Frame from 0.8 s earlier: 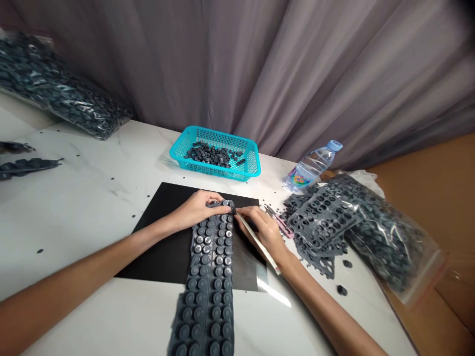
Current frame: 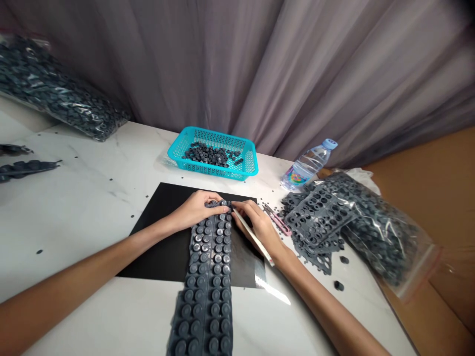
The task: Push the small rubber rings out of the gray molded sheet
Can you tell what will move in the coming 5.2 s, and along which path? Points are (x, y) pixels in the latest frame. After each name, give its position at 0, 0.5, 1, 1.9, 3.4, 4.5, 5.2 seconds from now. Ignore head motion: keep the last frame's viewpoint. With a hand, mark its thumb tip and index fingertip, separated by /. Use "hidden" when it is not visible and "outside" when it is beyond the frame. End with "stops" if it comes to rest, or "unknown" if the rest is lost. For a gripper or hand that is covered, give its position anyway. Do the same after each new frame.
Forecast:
long white flat tool: (253, 237) (254, 237) (281, 224) (269, 239) (259, 253) (264, 251) (260, 251)
left hand: (229, 209)/(226, 210) (230, 210)/(225, 210) (229, 210)/(227, 208) (231, 207)/(229, 196) (230, 218)/(232, 208) (229, 216)/(228, 207) (227, 220)/(229, 213)
right hand: (236, 216)/(231, 204) (239, 213)/(232, 202) (273, 201)/(269, 198) (251, 217)/(248, 214) (239, 217)/(232, 210) (241, 228)/(238, 224) (237, 228)/(237, 225)

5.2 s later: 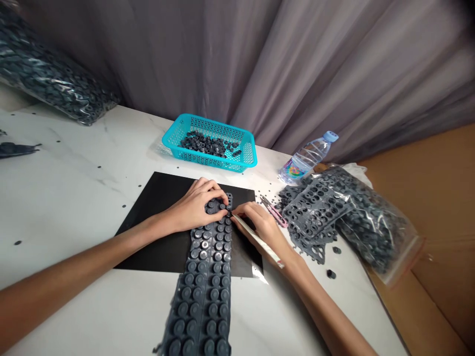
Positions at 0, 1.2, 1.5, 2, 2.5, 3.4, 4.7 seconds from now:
long white flat tool: (258, 241) (260, 239) (259, 239) (258, 251) (275, 229) (254, 244) (256, 244)
right hand: (235, 219)/(235, 217) (238, 221)/(232, 216) (237, 220)/(232, 215) (235, 220)/(226, 210) (256, 203)/(251, 193) (234, 218)/(229, 209) (236, 219)/(233, 215)

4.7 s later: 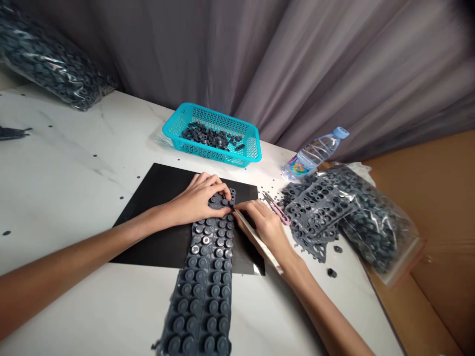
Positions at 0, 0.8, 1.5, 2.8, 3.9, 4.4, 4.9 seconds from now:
long white flat tool: (259, 241) (254, 249) (289, 220) (268, 246) (258, 237) (255, 249) (269, 234)
right hand: (238, 215)/(235, 211) (238, 210)/(234, 202) (283, 198)/(280, 184) (240, 224)/(236, 221) (236, 214)/(232, 210) (234, 215)/(227, 203) (247, 212)/(242, 205)

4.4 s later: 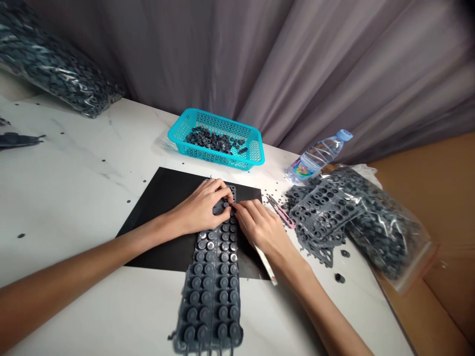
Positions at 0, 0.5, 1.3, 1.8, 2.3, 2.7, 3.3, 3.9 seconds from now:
long white flat tool: (260, 253) (274, 238) (267, 239) (264, 239) (261, 253) (257, 251) (287, 235) (270, 251)
left hand: (228, 206)/(232, 203) (227, 208)/(229, 205) (227, 209)/(229, 205) (226, 209)/(229, 205) (227, 209)/(231, 204) (228, 211)/(230, 205) (228, 205)/(230, 202) (227, 216)/(231, 207)
right hand: (238, 218)/(231, 206) (251, 215)/(246, 208) (241, 220)/(238, 214) (240, 217)/(237, 212) (239, 217)/(232, 208) (245, 209)/(239, 198) (267, 206)/(274, 183) (242, 227)/(239, 221)

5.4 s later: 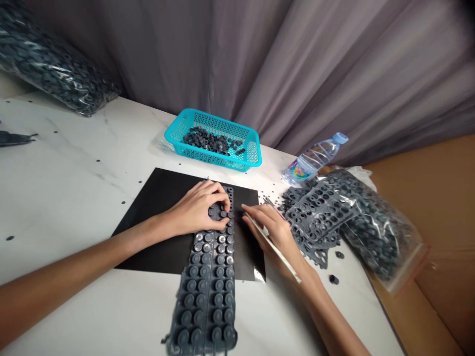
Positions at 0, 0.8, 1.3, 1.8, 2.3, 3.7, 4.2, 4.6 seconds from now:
long white flat tool: (272, 246) (264, 252) (259, 265) (284, 236) (265, 251) (265, 254) (259, 260) (253, 268)
right hand: (247, 219)/(241, 208) (238, 228)/(232, 222) (236, 226)/(230, 216) (259, 210)/(256, 203) (239, 229)/(235, 223) (239, 228)/(236, 224) (236, 226)/(230, 217) (239, 221)/(233, 212)

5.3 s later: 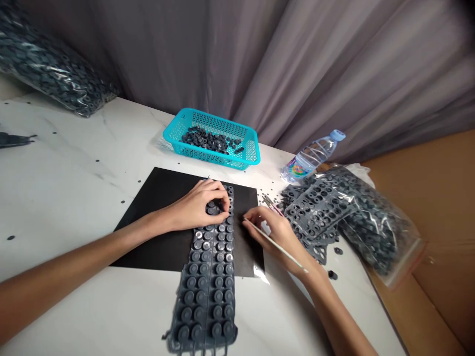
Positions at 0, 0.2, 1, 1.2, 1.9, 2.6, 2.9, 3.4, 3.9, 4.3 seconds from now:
long white flat tool: (275, 245) (273, 252) (266, 262) (266, 271) (279, 249) (269, 260) (269, 261) (261, 271) (256, 278) (287, 235)
left hand: (225, 214)/(225, 211) (224, 218)/(225, 214) (224, 221)/(226, 217) (224, 221)/(226, 217) (224, 223)/(225, 218) stops
right hand: (249, 222)/(248, 218) (241, 231)/(238, 228) (238, 232)/(231, 223) (239, 232)/(230, 222) (249, 224)/(244, 221) (241, 233)/(236, 230) (242, 231)/(237, 232) (238, 234)/(230, 223) (237, 227)/(234, 222) (275, 209)/(275, 204)

